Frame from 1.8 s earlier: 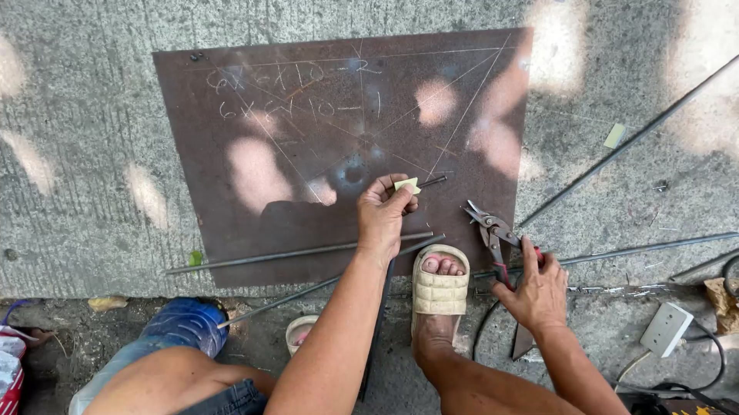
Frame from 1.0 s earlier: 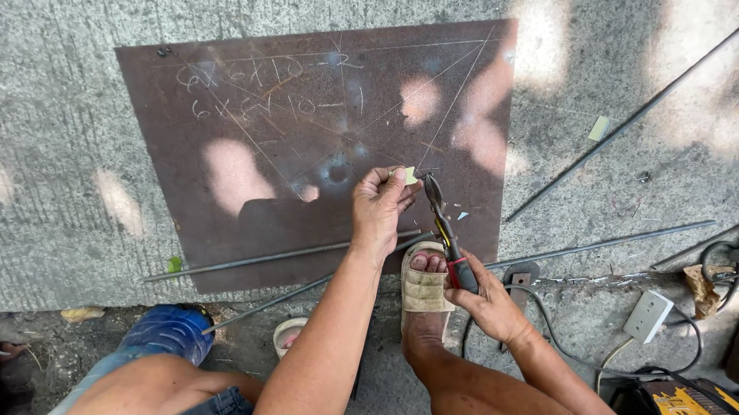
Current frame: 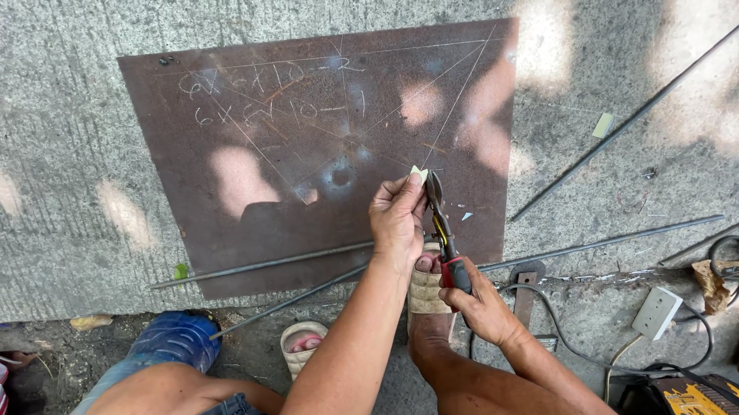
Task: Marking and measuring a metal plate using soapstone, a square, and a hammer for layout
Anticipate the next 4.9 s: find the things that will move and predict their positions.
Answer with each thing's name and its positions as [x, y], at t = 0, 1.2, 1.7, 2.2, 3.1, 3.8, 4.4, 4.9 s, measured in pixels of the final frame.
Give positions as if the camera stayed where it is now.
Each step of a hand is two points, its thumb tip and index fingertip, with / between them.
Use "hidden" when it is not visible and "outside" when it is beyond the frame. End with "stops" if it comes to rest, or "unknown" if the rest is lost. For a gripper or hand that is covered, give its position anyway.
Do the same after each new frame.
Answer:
red-handled tin snips: [443, 234] [449, 232] [451, 232] [491, 217] [447, 234] stops
small notched sheet-metal piece: [419, 174] [424, 175] [426, 177] [434, 205] [426, 160] [357, 133] stops
left hand: [414, 183]/[408, 184] [417, 183]/[410, 183] [419, 184]/[413, 183] [436, 213]/[435, 203] [253, 213]/[185, 181] stops
right hand: [448, 293]/[441, 278] [454, 293]/[443, 268] [455, 291]/[454, 278] [489, 253]/[527, 222] [418, 172]/[424, 175] [355, 142]/[359, 137] stops

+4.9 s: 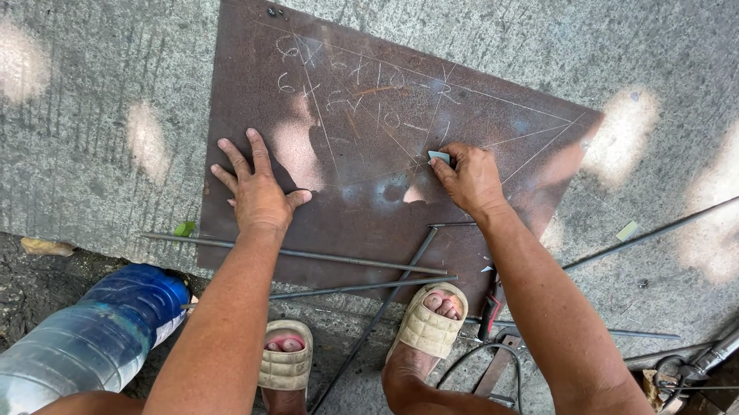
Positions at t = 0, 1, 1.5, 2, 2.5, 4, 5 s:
small notched sheet-metal piece: [439, 158] [425, 158] [431, 151] [436, 143] [431, 148] hidden [440, 151]

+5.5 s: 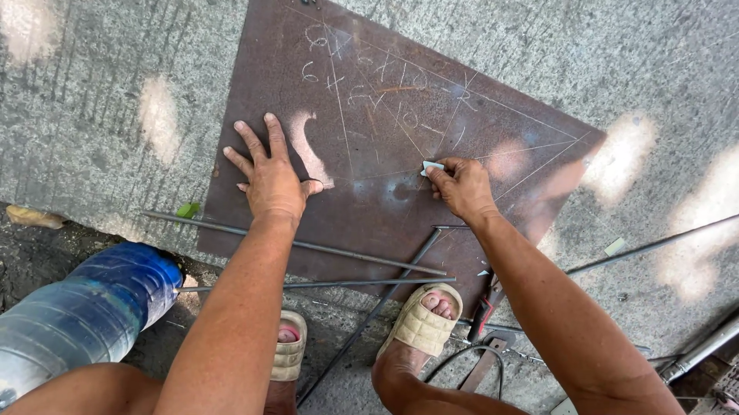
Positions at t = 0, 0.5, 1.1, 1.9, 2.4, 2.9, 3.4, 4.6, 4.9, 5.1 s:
small notched sheet-metal piece: [432, 168] [432, 167] [431, 168] [431, 165] [426, 187] [427, 184] [427, 183] [426, 182] [448, 180] [444, 180]
right hand: [430, 172]/[431, 172] [431, 172]/[432, 171] [425, 174]/[424, 178] [431, 169]/[430, 167] [429, 189]/[423, 192] [431, 185]/[426, 190] [430, 183]/[426, 189] [430, 183]/[424, 189] [452, 182]/[449, 184] [448, 183]/[447, 183]

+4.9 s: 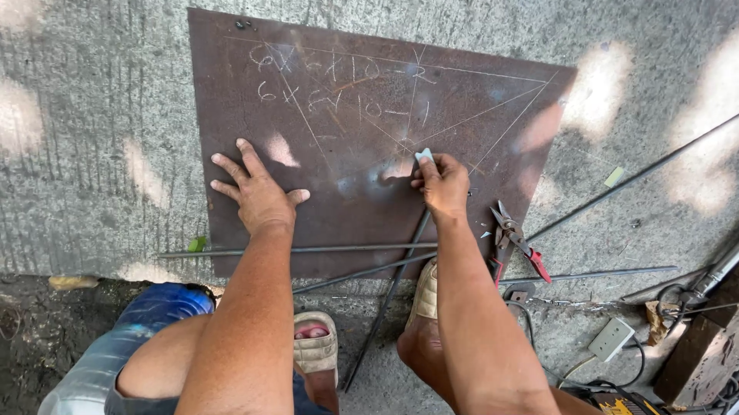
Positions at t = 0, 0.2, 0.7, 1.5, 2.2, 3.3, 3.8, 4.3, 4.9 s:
small notched sheet-metal piece: [424, 158] [422, 157] [423, 156] [441, 156] [497, 197] stops
short steel center punch: [469, 194] [469, 194] [469, 194] [469, 194] hidden [383, 160] [198, 156] [340, 134] [397, 140]
hammer with metal handle: [716, 273] [716, 273] [716, 273] [716, 273] hidden hidden hidden hidden [508, 315]
left hand: [299, 195]/[238, 143] [300, 194]/[239, 142] [300, 196]/[240, 144] [305, 202]/[244, 152] [450, 214]/[447, 195] [408, 183]/[399, 176] [219, 185]/[204, 181] [369, 152]/[372, 145] [418, 158]/[418, 154]
right hand: [426, 160]/[424, 162] [423, 161]/[423, 161] [420, 160]/[424, 159] [438, 163]/[439, 157] [514, 210]/[526, 194] [675, 337]/[676, 323] unknown

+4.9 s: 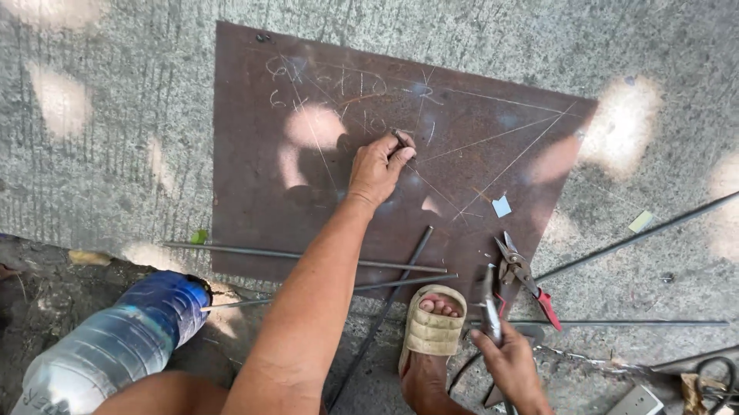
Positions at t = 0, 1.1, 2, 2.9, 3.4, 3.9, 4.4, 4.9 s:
small notched sheet-metal piece: [501, 206] [486, 207] [428, 170] [426, 167] [421, 166] [425, 167] [435, 159] [435, 159]
short steel center punch: [403, 143] [345, 179] [343, 171] [343, 171] [342, 171] [385, 158] [403, 151] [401, 153]
hammer with metal handle: [492, 317] [477, 300] [477, 300] [477, 300] [477, 300] [477, 300] [483, 284] [496, 275]
left hand: [410, 152]/[410, 149] [352, 178]/[352, 178] [351, 172]/[350, 173] [352, 172]/[351, 173] [351, 173]/[350, 174] [391, 166]/[393, 162] [411, 161]/[408, 161] [412, 159]/[408, 162]
right hand: [477, 336]/[480, 338] [477, 213]/[494, 207] [428, 175]/[430, 176] [430, 171]/[430, 172] [427, 171]/[427, 172] [435, 175]/[441, 166] [477, 307]/[502, 291] [493, 299]/[503, 297]

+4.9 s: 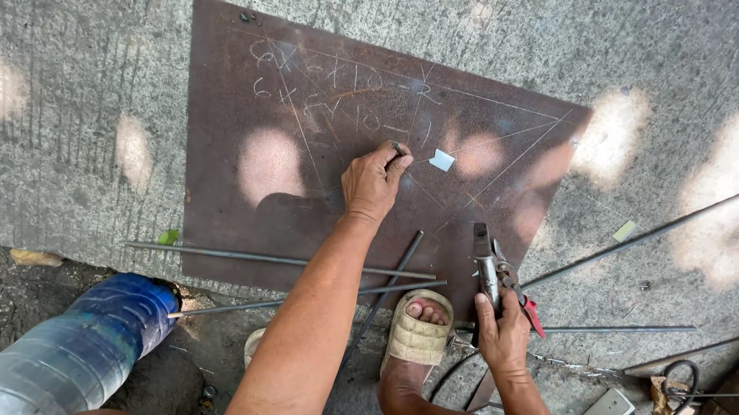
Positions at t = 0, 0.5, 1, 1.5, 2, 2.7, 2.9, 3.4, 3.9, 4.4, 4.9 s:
short steel center punch: [401, 150] [401, 152] [400, 151] [419, 167] [402, 168] [394, 156] [391, 128] [399, 152] [402, 144] stops
hammer with metal handle: [488, 277] [478, 259] [474, 254] [471, 228] [524, 222] [526, 210] [527, 206] [444, 180] [504, 227] [485, 258] [479, 242]
left hand: [412, 156]/[405, 159] [411, 159]/[405, 157] [409, 159]/[405, 158] [413, 169]/[412, 168] [401, 168]/[399, 166] [403, 165]/[402, 161] [402, 147]/[400, 145] [407, 158]/[407, 155] stops
right hand: [483, 299]/[491, 297] [470, 282]/[472, 283] [468, 275]/[472, 275] [471, 254]/[469, 255] [513, 242]/[528, 248] [518, 233]/[543, 234] [523, 228]/[533, 232] [452, 189]/[453, 204] [497, 237]/[485, 265] [473, 271]/[476, 287] [469, 258]/[473, 276]

